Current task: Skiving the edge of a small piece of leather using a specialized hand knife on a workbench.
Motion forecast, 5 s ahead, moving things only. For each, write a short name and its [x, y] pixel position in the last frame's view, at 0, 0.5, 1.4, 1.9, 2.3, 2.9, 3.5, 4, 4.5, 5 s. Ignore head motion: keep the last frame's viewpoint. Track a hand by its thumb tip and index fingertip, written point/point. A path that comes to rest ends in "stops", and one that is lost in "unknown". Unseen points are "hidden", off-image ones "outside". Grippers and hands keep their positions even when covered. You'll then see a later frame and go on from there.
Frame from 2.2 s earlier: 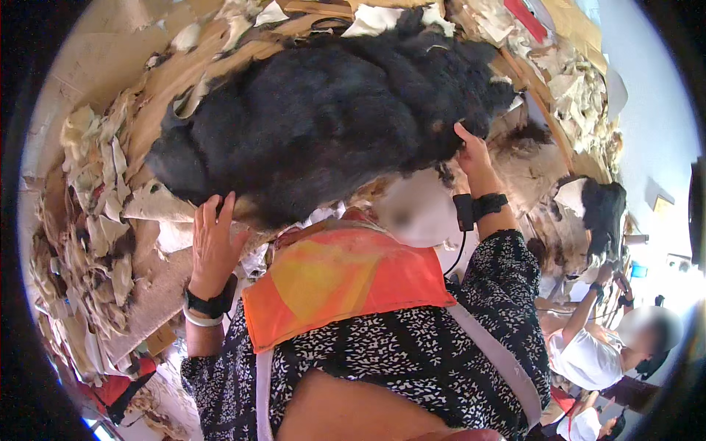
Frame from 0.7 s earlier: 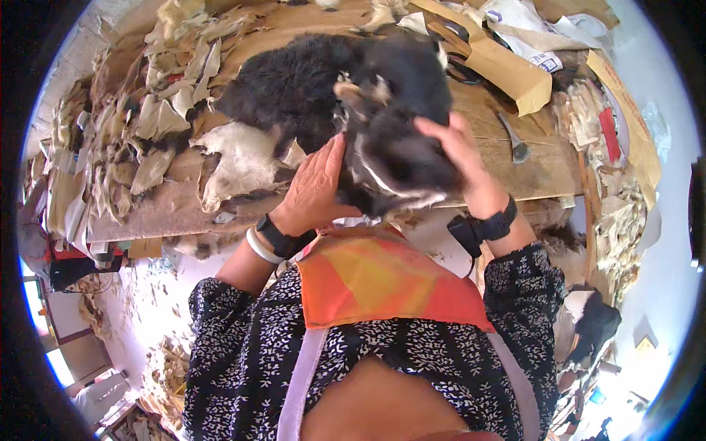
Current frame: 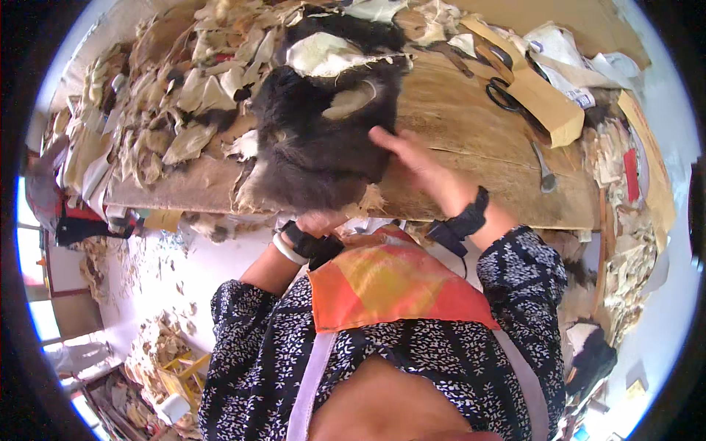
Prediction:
large black fur pelt: [325, 121] [318, 68] [598, 124] [593, 136] stops
sewing needle: hidden hidden hidden hidden hidden hidden [583, 208] [594, 216] [597, 214] hidden
left hand: [353, 213]/[356, 177] [344, 178]/[339, 152] [287, 178]/[288, 159] [281, 177]/[280, 155] [286, 177]/[286, 154] [314, 167]/[322, 130] [308, 152]/[309, 102] unknown
right hand: [371, 132]/[362, 127] [380, 80]/[373, 72] [572, 140]/[573, 142] [560, 192]/[569, 189] [567, 196]/[574, 191] [567, 212]/[573, 207] [570, 217]/[582, 214] [586, 231]/[593, 223] [571, 213]/[582, 213] [603, 217]/[605, 213]

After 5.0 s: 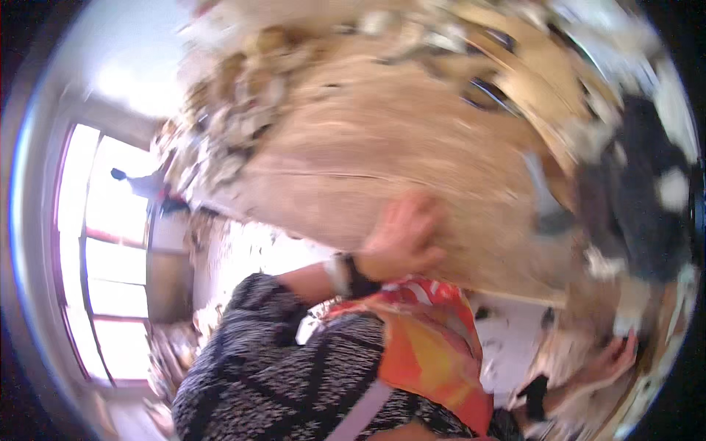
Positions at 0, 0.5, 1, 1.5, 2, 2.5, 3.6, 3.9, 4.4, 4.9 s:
left hand: [430, 254]/[435, 213] [296, 343]/[296, 330] [253, 372]/[256, 370] [255, 360]/[258, 358] [259, 360]/[263, 358] [259, 365]/[262, 363] [250, 365]/[254, 366] [250, 363]/[253, 363] [250, 366]/[250, 367] [244, 363]/[249, 364]
right hand: [620, 338]/[631, 329] [388, 319]/[403, 293] [295, 263]/[299, 236] [288, 265]/[290, 237] [294, 260]/[294, 231] [295, 257]/[295, 229] [296, 260]/[291, 234] [299, 261]/[293, 235] [291, 265]/[286, 239] [290, 260]/[287, 234]

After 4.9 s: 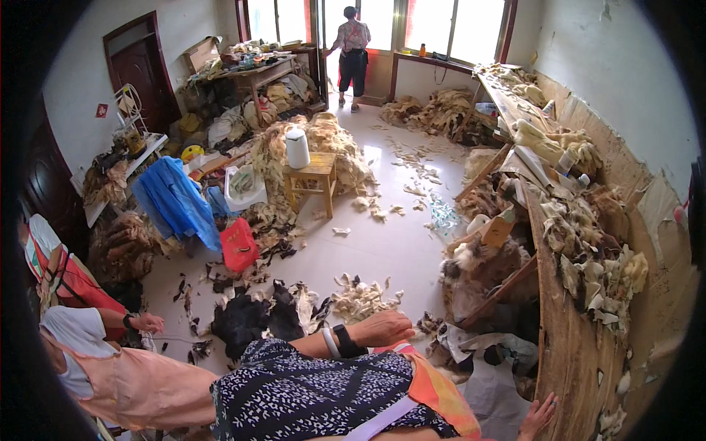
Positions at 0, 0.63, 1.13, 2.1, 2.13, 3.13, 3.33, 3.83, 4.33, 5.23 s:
left hand: [413, 334]/[402, 332] [416, 334]/[404, 332] [417, 334]/[407, 332] [428, 309]/[423, 309] [430, 308]/[425, 309] [453, 314]/[446, 313] [476, 325]/[473, 321] [555, 313]/[567, 301] [565, 296]/[566, 292] [578, 287]/[576, 286]
right hand: [536, 401]/[554, 395] [535, 404]/[552, 397] [534, 404]/[550, 400] [544, 381]/[560, 375] [544, 381]/[561, 375] [546, 380]/[562, 374] [544, 383]/[562, 376] [547, 387]/[563, 378] [560, 397]/[562, 392] [555, 407]/[563, 401]

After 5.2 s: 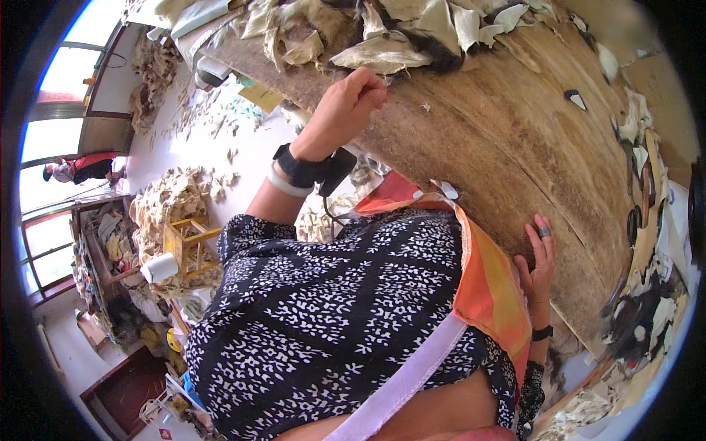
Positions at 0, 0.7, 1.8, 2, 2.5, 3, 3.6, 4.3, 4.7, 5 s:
black fur offcut with cream backing: [384, 53] [384, 53] [409, 14] [400, 60] [397, 59] [407, 56] [437, 45] outside outside outside
left hand: [379, 94]/[377, 93] [356, 6]/[356, 3] [388, 14]/outside [412, 129]/[412, 115] [408, 116]/[403, 112] [407, 115]/[405, 111] [412, 94]/[416, 78] outside outside [488, 42]/[487, 42]
right hand: [517, 254]/[530, 225] [514, 253]/[528, 225] [520, 251]/[531, 226] [522, 246]/[531, 223] [518, 244]/[527, 221] [518, 243]/[529, 220] [525, 239]/[537, 214] [534, 214]/[545, 192] [542, 203]/[552, 183] [542, 195]/[550, 175]

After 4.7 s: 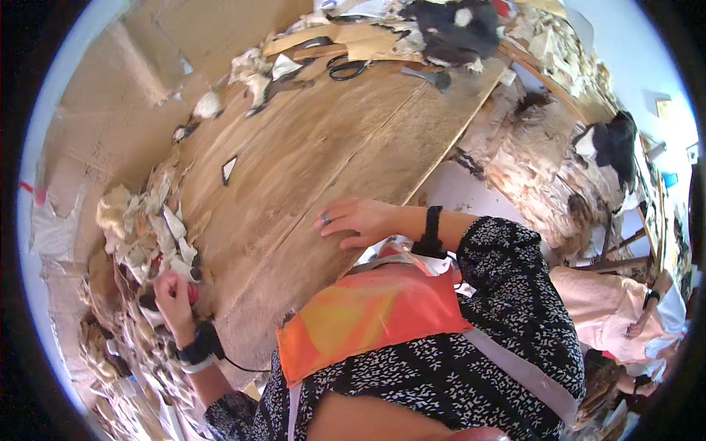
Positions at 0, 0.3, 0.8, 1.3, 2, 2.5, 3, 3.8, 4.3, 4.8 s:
black fur offcut with cream backing: [154, 298] [171, 316] stops
left hand: [180, 279]/[178, 282] [207, 286]/[208, 284] [269, 319]/[258, 309] [309, 340]/[281, 330] [318, 350]/[298, 340] [329, 381]/[315, 365] [356, 366]/[347, 343] [353, 261]/[314, 259] [351, 269]/[317, 262] [338, 314]/[303, 308]
right hand: [343, 248]/[325, 235] [335, 248]/[319, 235] [338, 260]/[323, 249] [343, 275]/[329, 267] [419, 305]/[395, 304] [440, 348]/[411, 336] [442, 282]/[447, 283] [510, 78]/[503, 81] [515, 79]/[514, 79] [519, 91]/[519, 86]

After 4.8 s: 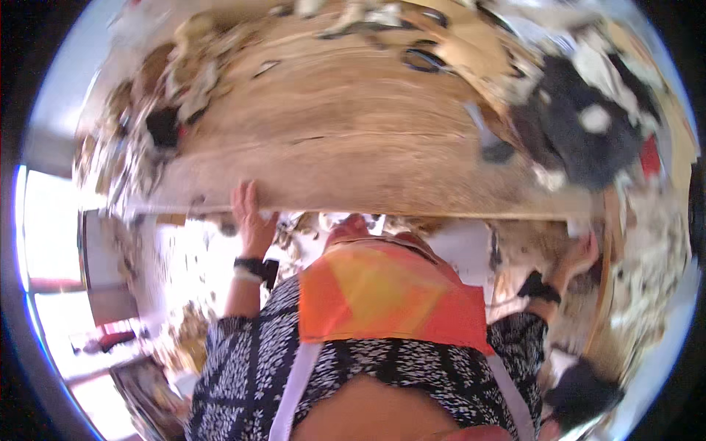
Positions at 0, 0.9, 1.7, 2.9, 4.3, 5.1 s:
small triangular black fur scrap: [266, 67] [266, 67] [266, 67] [266, 67] [351, 108] [219, 138]
left hand: [273, 214]/[253, 183] [265, 226]/[241, 195] [298, 233]/[275, 193] [212, 218]/[197, 204] [211, 198]/[204, 177] [191, 194]/[188, 182]
right hand: [587, 232]/[591, 228] [585, 232]/[587, 231] [436, 197]/[430, 166] [436, 208]/[438, 193] [395, 111]/[392, 104] [235, 143]/[226, 136]

